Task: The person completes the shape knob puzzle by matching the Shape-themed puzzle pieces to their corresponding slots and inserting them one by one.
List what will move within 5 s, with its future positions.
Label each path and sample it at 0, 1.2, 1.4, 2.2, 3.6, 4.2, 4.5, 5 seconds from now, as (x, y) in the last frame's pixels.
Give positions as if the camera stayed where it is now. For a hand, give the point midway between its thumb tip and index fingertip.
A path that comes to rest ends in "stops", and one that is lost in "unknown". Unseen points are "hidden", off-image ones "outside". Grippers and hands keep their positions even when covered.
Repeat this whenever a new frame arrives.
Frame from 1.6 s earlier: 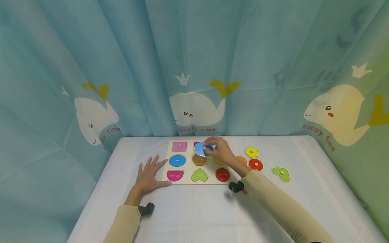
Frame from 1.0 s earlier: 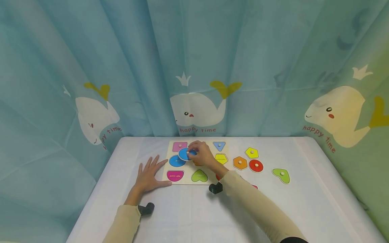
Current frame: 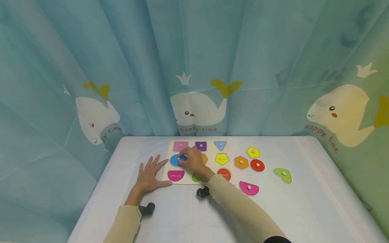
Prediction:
right hand: (178, 160) (178, 160) (178, 160) (188, 156) (239, 158) (241, 162) stops

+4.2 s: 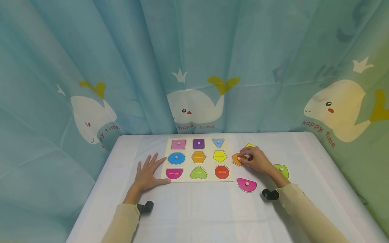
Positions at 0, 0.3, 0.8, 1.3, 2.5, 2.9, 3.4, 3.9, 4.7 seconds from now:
orange hexagon puzzle piece: (239, 159) (239, 159) (239, 159) (237, 157) (214, 149) (204, 151) (199, 155) stops
right hand: (239, 159) (239, 160) (239, 160) (238, 156) (213, 149) (204, 151) (198, 155) stops

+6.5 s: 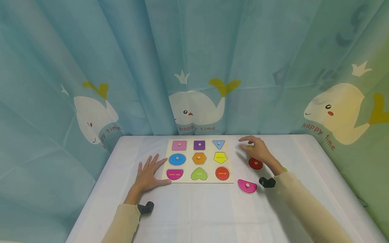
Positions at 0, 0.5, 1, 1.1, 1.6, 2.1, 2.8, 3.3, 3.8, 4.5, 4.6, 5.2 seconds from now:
yellow pentagon puzzle piece: (251, 146) (251, 146) (251, 151) (251, 151) (251, 151) (252, 150) (250, 149) (246, 146) (237, 147) (226, 154) (224, 155) (222, 157)
right hand: (240, 144) (249, 148) (252, 151) (252, 151) (252, 151) (252, 151) (250, 148) (246, 146) (237, 148) (225, 154) (224, 155) (221, 156)

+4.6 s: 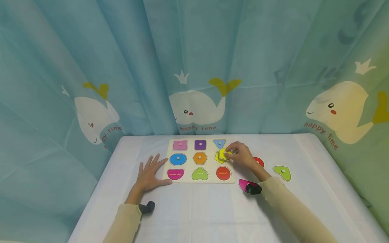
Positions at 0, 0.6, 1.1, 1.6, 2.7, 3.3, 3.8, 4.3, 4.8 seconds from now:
right hand: (225, 154) (222, 156) (221, 157) (221, 157) (226, 159) (241, 173) (247, 184) (249, 187) (248, 187)

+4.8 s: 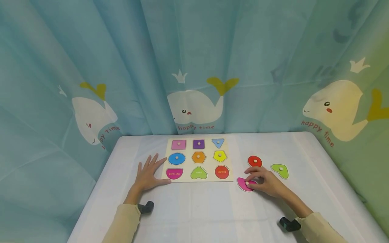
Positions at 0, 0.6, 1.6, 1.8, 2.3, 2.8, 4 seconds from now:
magenta semicircle puzzle piece: (247, 184) (245, 180) (220, 156) (213, 156) (194, 160) (179, 166) (175, 173)
right hand: (247, 186) (245, 181) (220, 157) (213, 156) (193, 160) (178, 166) (173, 174)

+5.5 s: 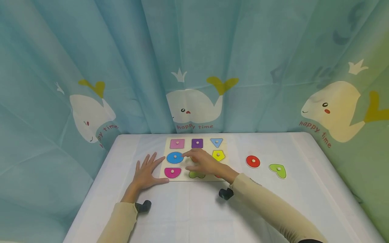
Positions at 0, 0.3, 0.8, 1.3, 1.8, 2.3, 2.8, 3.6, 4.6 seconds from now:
green heart puzzle piece: (278, 170) (278, 170) (278, 170) (278, 170) (278, 170) (277, 169) (277, 169) (277, 169) (246, 151)
right hand: (183, 163) (195, 161) (225, 155) (258, 155) (276, 162) (279, 170) (280, 169) (281, 169) (248, 152)

